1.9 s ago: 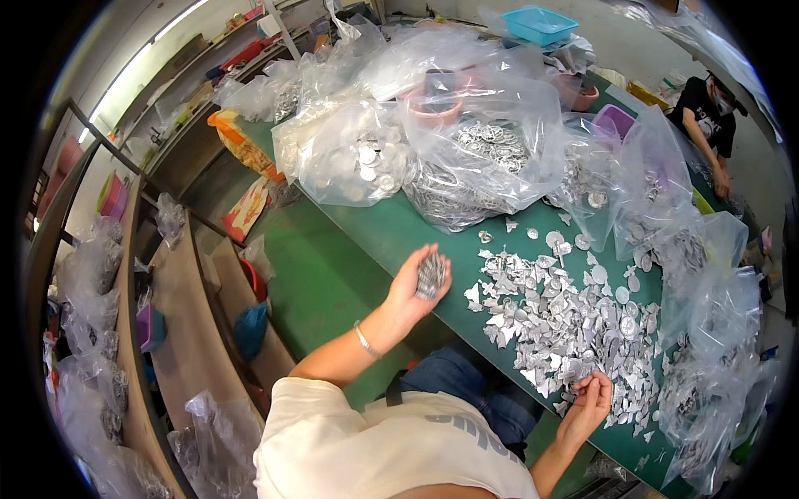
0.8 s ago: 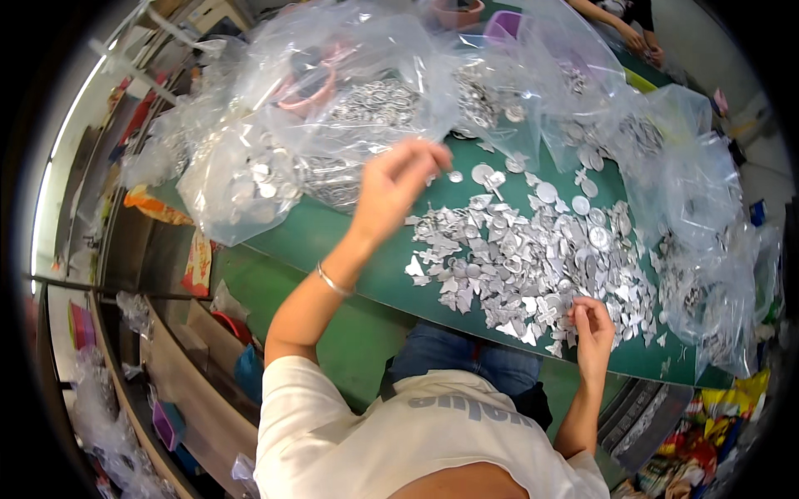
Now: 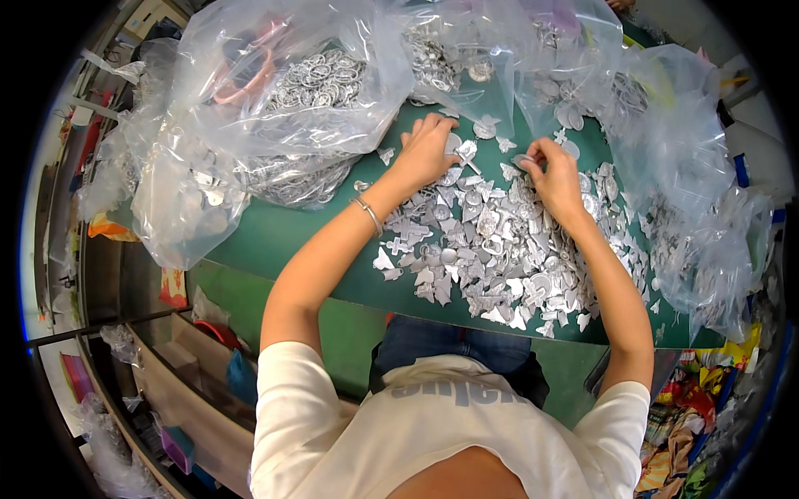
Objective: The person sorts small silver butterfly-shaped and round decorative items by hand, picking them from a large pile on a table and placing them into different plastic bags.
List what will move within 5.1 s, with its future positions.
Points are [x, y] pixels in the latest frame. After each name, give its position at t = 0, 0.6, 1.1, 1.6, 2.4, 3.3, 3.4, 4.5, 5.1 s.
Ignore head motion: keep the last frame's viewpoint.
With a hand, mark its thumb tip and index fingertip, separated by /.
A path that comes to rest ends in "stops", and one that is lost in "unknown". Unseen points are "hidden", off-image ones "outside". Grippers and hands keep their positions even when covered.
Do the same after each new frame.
round silver medallion: [451, 143] [448, 155] [470, 187] [503, 192] [442, 209] [485, 218] [498, 199] [647, 137] hidden
round silver medallion: [522, 162] [544, 209] [544, 203] [500, 195] [440, 210] [485, 217] [498, 199] [648, 137] hidden
stack of embossed silver medallions: [569, 150] [569, 150] [569, 150] [574, 151] [560, 170] [562, 232] [570, 240] [650, 193] [628, 261]
left hand: [456, 161]/[456, 132] [444, 148]/[443, 141] [463, 180]/[471, 172] [513, 174]/[521, 179] [442, 203]/[445, 176] [491, 223]/[500, 191] [502, 203]/[512, 170] [650, 137]/[642, 98] [590, 222]/[598, 228]
right hand: [523, 165]/[531, 153] [552, 223]/[553, 215] [542, 209]/[545, 203] [568, 156]/[579, 149] [556, 180]/[562, 162] [548, 226]/[538, 218] [552, 233]/[542, 226] [635, 181]/[638, 156] [591, 256]/[591, 228]

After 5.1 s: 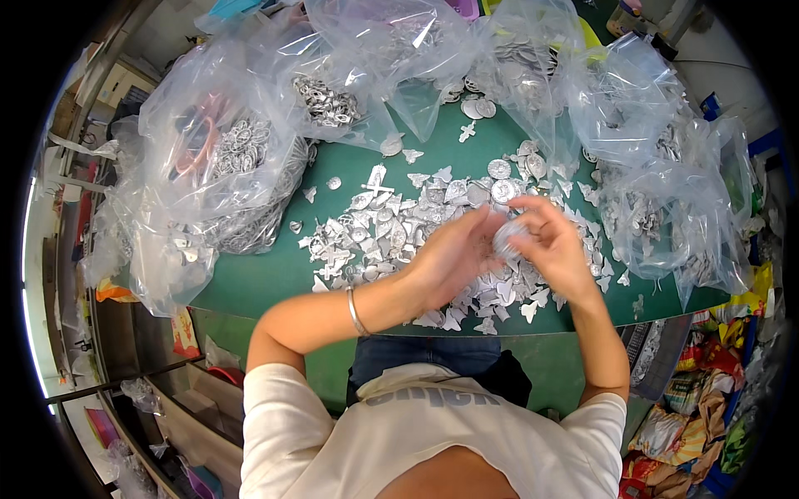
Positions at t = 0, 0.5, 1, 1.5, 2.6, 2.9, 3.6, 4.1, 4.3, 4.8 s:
stack of embossed silver medallions: [509, 240] [452, 273] [466, 280] [464, 285] [453, 313] [453, 313] [439, 333] [421, 340] stops
round silver medallion: [499, 168] [499, 168] [499, 168] [500, 164] [572, 207] [605, 238] hidden hidden hidden hidden
round silver medallion: hidden hidden hidden hidden hidden hidden [466, 283] [466, 280] [466, 283] [482, 267]
left hand: [491, 208]/[509, 212] [450, 251]/[472, 244] [473, 257]/[489, 251] [479, 280]/[488, 246] [462, 281]/[465, 296] [457, 290]/[478, 281] [450, 305]/[448, 303] [428, 326]/[441, 301] [422, 320]/[434, 309] [425, 318]/[435, 303]
right hand: [507, 243]/[503, 214] [502, 202]/[511, 185] [507, 214]/[507, 203] [500, 172]/[511, 159] [579, 190]/[561, 193] [592, 229]/[579, 237] [599, 262]/[599, 258] [470, 287]/[481, 272] [472, 283]/[487, 273] [508, 263]/[510, 250]

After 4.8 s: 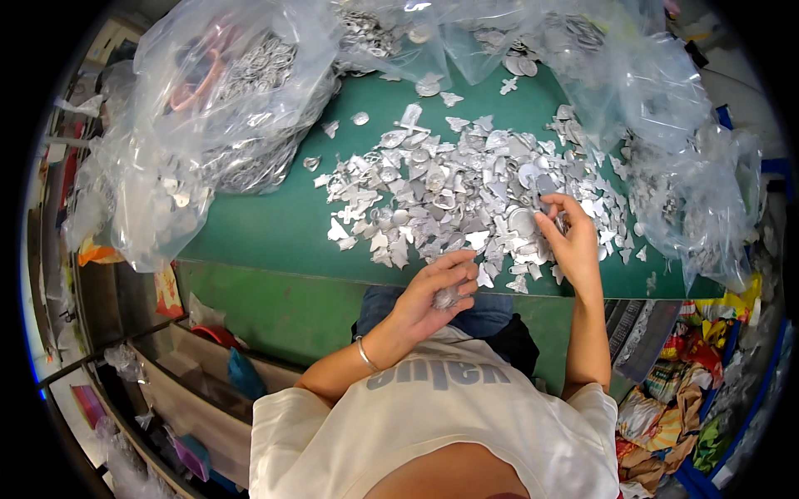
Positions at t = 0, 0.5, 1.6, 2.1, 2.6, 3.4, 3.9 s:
stack of embossed silver medallions: [446, 297] [436, 297] [417, 301] [415, 296] [431, 304] [463, 280] [456, 293]
round silver medallion: [521, 221] [521, 221] [521, 221] [521, 221] [521, 221] [494, 265] [464, 280]
left hand: [457, 271]/[466, 255] [447, 273]/[456, 255] [427, 286]/[435, 251] [425, 276]/[431, 239] [439, 288]/[449, 258] [479, 250]/[491, 233] [470, 278]/[481, 248]
right hand: [538, 220]/[541, 208] [561, 229]/[561, 211] [621, 237]/[612, 231] [752, 261]/[746, 253] [682, 224]/[703, 217] [516, 245]/[520, 238] [505, 228]/[517, 223]

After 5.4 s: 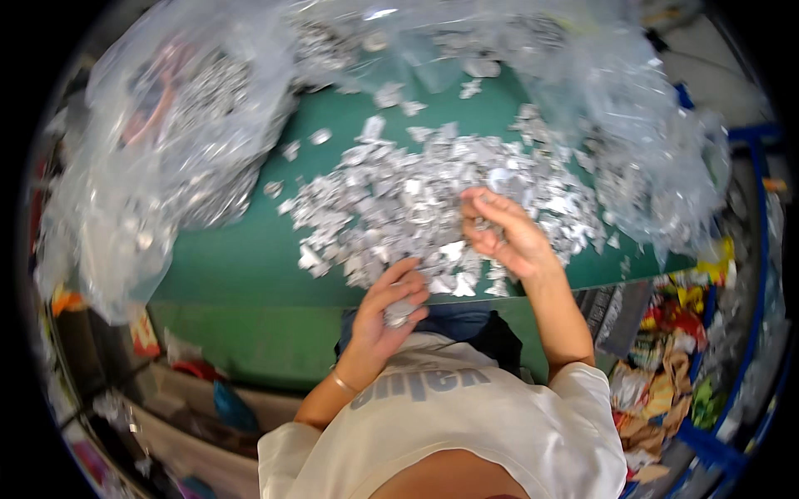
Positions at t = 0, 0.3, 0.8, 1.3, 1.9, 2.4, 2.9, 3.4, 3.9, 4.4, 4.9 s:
stack of embossed silver medallions: [398, 313] [402, 309] [411, 318] [414, 308] [408, 303] [406, 292] [409, 290] [413, 290] [412, 301] [405, 293] [397, 297]
round silver medallion: hidden hidden [415, 305] [414, 295] [414, 285] [421, 262] [425, 257] [433, 251] hidden hidden hidden
large plain silver disc: hidden hidden hidden hidden hidden hidden hidden hidden [467, 197] [472, 195] [463, 180]
bunch of small silver charms: hidden hidden hidden hidden [497, 156] [446, 144] [497, 151] [470, 249] [496, 206] [514, 208] [506, 183]
left hand: [408, 288]/[415, 259] [408, 287]/[415, 259] [420, 294]/[426, 266] [424, 289]/[431, 262] [403, 258]/[430, 250] [403, 260]/[423, 224] [420, 272]/[424, 221] [421, 264]/[433, 229] [420, 262]/[440, 247] [402, 248]/[424, 234] [391, 266]/[406, 248]
right hand: [483, 197]/[466, 195] [645, 196]/[651, 191] [509, 181]/[515, 158] [490, 196]/[494, 182] [485, 162]/[483, 153] [453, 151]/[448, 140] [493, 135]/[481, 128] [449, 265]/[436, 243] [472, 198]/[475, 192] [485, 198]/[481, 198] [478, 176]/[476, 187]

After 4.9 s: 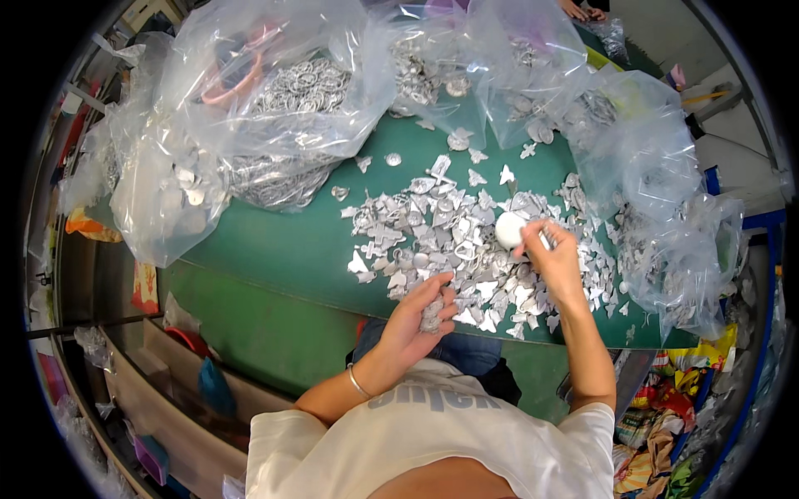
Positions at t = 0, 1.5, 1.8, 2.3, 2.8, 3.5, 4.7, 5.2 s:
stack of embossed silver medallions: [431, 317] [430, 317] [439, 304] [359, 262] [170, 168] hidden hidden hidden
bunch of small silver charms: [546, 240] [519, 263] [508, 284] [513, 291] [509, 290] hidden hidden hidden
left hand: [434, 288]/[449, 276] [420, 276]/[451, 277] [422, 293]/[444, 262] [350, 269]/[343, 229] [157, 161]/[156, 153] [397, 268]/[392, 238] [401, 268]/[411, 245] [389, 251]/[401, 228]
right hand: [524, 229]/[520, 238] [497, 262]/[490, 270] [481, 290]/[479, 280] [489, 287]/[485, 284] [488, 283]/[480, 281] [450, 252]/[445, 237] [467, 231]/[455, 219] [463, 230]/[454, 221]

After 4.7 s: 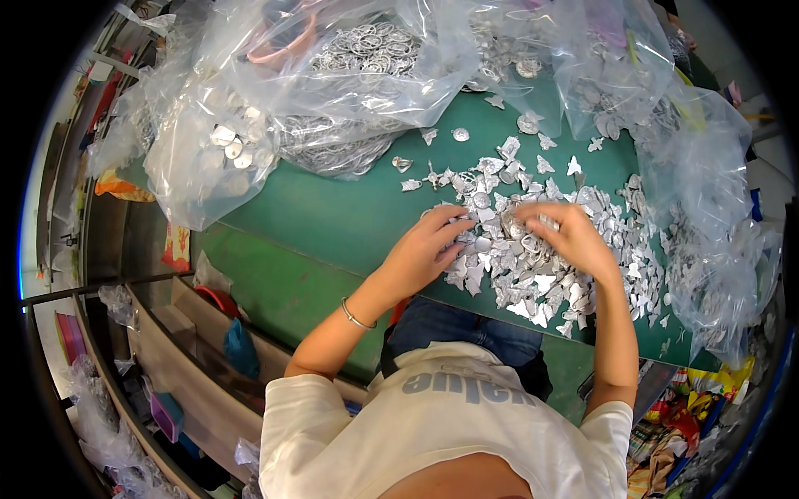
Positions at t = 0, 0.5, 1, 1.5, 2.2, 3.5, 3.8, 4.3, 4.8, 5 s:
bunch of small silver charms: hidden hidden hidden [593, 230] [605, 265] [630, 294] [643, 303] [643, 303] [647, 344] [652, 343]
round silver openwork ornaments: hidden hidden hidden hidden hidden [593, 253] [590, 259] [553, 261] [596, 268] [602, 291]
left hand: [459, 249]/[473, 227] [448, 230]/[463, 207] [428, 213]/[444, 194] [440, 194]/[449, 174] [426, 191]/[420, 183] [596, 258]/[606, 246] [589, 266]/[596, 254] [559, 272]/[572, 263] [614, 276]/[614, 274] [619, 250]/[625, 271]
right hand: [531, 220]/[520, 205] [526, 217]/[518, 206] [489, 175]/[491, 159] [603, 202]/[574, 198] [595, 255]/[587, 254] [622, 289]/[629, 275] [637, 294]/[644, 284] [638, 291]/[642, 283] [661, 320]/[653, 317] [664, 331]/[660, 316]

